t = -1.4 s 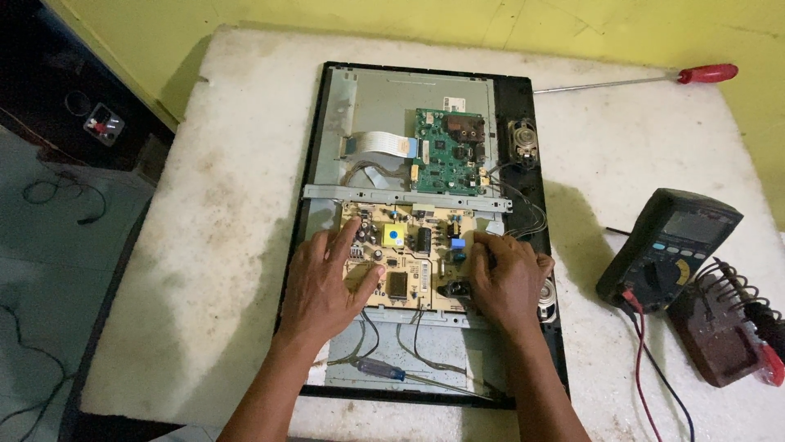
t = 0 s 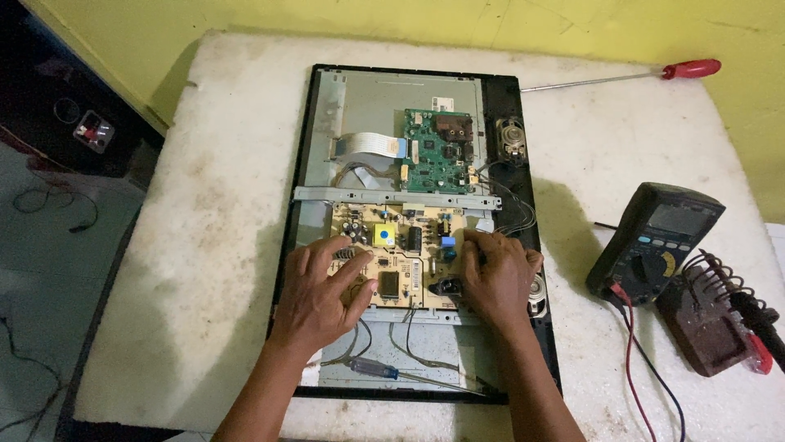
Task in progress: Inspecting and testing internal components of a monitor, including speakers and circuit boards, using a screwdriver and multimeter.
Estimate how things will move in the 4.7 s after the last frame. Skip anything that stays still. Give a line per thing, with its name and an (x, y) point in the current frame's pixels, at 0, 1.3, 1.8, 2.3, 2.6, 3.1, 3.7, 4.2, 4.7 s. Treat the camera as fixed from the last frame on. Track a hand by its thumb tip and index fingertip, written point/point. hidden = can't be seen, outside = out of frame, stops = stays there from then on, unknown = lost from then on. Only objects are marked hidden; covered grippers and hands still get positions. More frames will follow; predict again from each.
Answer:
left hand: (374, 283)/(372, 257) (384, 271)/(380, 253) (424, 248)/(422, 243) (424, 246)/(422, 242) (425, 248)/(423, 240) (419, 260)/(428, 249) (415, 282)/(437, 273) (262, 376)/(262, 340) (272, 383)/(260, 347)
right hand: (468, 244)/(465, 236) (465, 245)/(465, 238) (471, 246)/(467, 236) (473, 244)/(468, 236) (471, 244)/(467, 238) (472, 244)/(468, 237) (474, 245)/(469, 238) (505, 242)/(505, 227) outside

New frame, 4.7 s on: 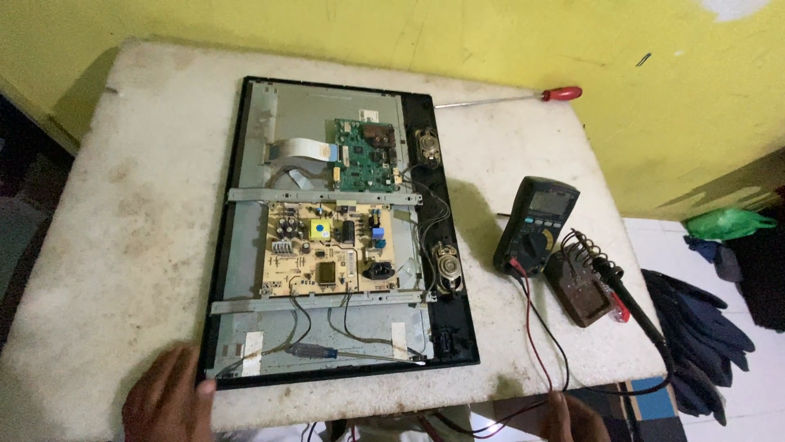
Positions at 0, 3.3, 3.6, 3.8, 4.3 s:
long red-handled screwdriver: (510, 99) (532, 93) (523, 111) (523, 115) (503, 119)
right hand: (555, 393)/(541, 401) (454, 120)/(462, 119) (466, 150)/(480, 147) (471, 162)/(481, 159) (470, 171)/(462, 179)

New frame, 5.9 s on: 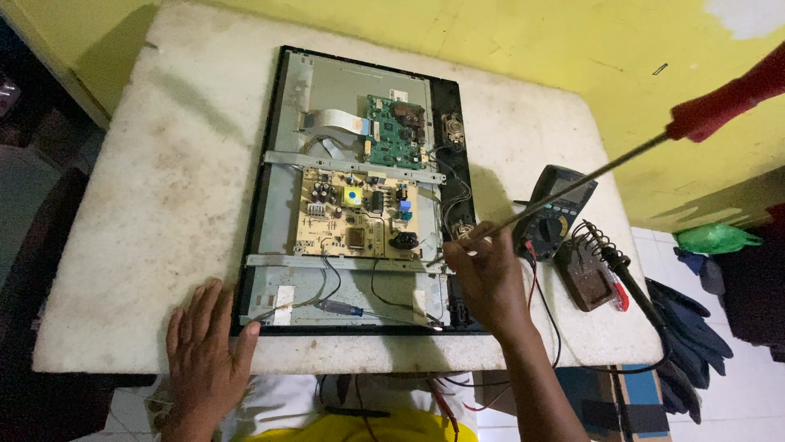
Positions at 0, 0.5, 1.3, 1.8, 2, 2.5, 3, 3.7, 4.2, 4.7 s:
long red-handled screwdriver: (589, 177) (557, 170) (494, 156) (473, 151) (471, 139) (448, 153) (448, 145) (441, 143) (443, 148) (554, 49)
small blue-handled screwdriver: (373, 314) (373, 314) (373, 314) (358, 348) (379, 370) hidden hidden hidden (523, 283) (523, 261)
left hand: (254, 328)/(230, 292) (253, 328)/(229, 291) (276, 289)/(274, 262) (317, 328)/(316, 323) (390, 397)/(380, 354) (392, 431)/(395, 397) (384, 425)/(386, 403) (695, 399)/(693, 370) (552, 330)/(548, 331) (654, 158)/(610, 109)
right hand: (450, 249)/(471, 240) (437, 239)/(452, 233) (426, 239)/(439, 227) (429, 246)/(439, 227) (433, 240)/(442, 227) (424, 240)/(433, 227) (424, 237)/(433, 226) (438, 237)/(439, 227) (439, 239)/(439, 228) (427, 240)/(432, 232)

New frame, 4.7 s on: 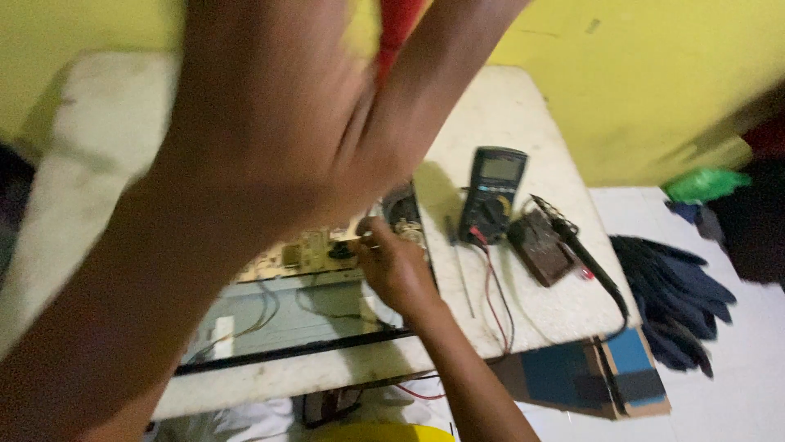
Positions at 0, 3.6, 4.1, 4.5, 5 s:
long red-handled screwdriver: (392, 37) (384, 170) (399, 148) (409, 153) (450, 154)
left hand: (428, 140)/(367, 97) (423, 113)/(382, 5) (384, 179)/(379, 170) (376, 190)/(379, 175) (321, 227)/(331, 210)
right hand: (354, 247)/(361, 238) (355, 248)/(350, 225) (357, 242)/(368, 243) (370, 243)/(377, 248) (365, 240)/(357, 228)

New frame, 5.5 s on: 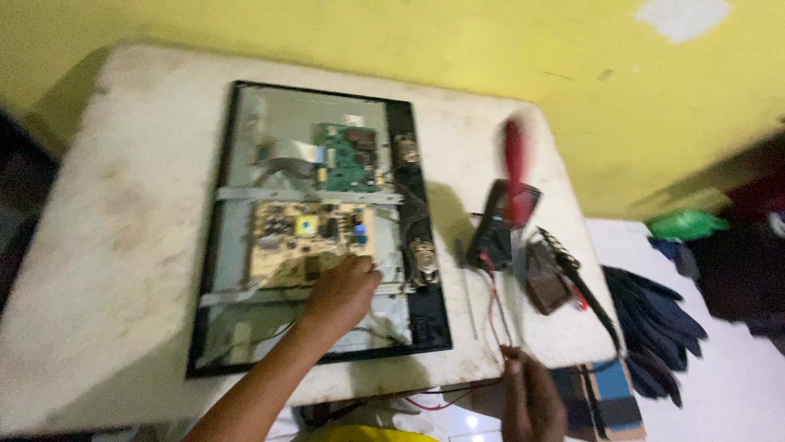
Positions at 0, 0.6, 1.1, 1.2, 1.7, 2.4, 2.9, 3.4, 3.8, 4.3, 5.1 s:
long red-handled screwdriver: (516, 246) (446, 255) (450, 260) stops
thin dark wire with connector: (365, 331) (365, 331) (365, 331) (365, 331) (365, 331) (365, 331) (346, 330) (352, 332) (350, 330) (353, 334) (356, 309)
left hand: (366, 287)/(368, 288) (373, 281)/(366, 282) (214, 333)/(218, 327) (241, 347)/(240, 342) (371, 424)/(367, 394) (274, 396)/(265, 376) (336, 300)/(325, 290) (336, 302)/(335, 291) (332, 302)/(334, 287) (334, 303)/(335, 290) (351, 310)/(357, 302)
right hand: (513, 366)/(499, 353) (458, 323)/(462, 299) (454, 405)/(453, 393) (442, 402)/(435, 390) (372, 417)/(370, 409) (457, 273)/(462, 262) (364, 299)/(363, 280) (359, 279)/(359, 265) (364, 277)/(360, 267) (362, 277)/(358, 269) (370, 311)/(371, 290)

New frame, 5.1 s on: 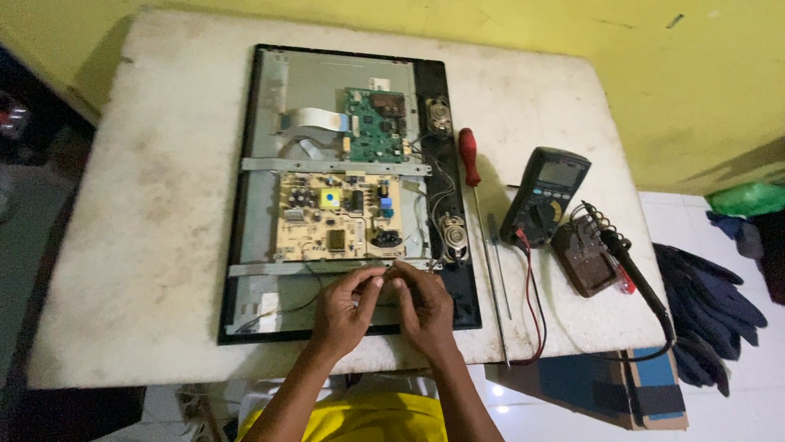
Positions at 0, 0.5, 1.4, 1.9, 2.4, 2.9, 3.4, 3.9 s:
left hand: (379, 281)/(385, 273) (376, 285)/(383, 278) (379, 283)/(383, 286) (378, 284)/(384, 286) (380, 285)/(384, 285) (378, 292)/(389, 286) (380, 292)/(391, 287) (384, 298)/(389, 290)
right hand: (398, 283)/(400, 261) (400, 283)/(400, 267) (393, 289)/(391, 275) (390, 291)/(393, 290) (398, 287)/(394, 278) (393, 287)/(385, 285) (395, 287)/(385, 286) (400, 290)/(401, 301)

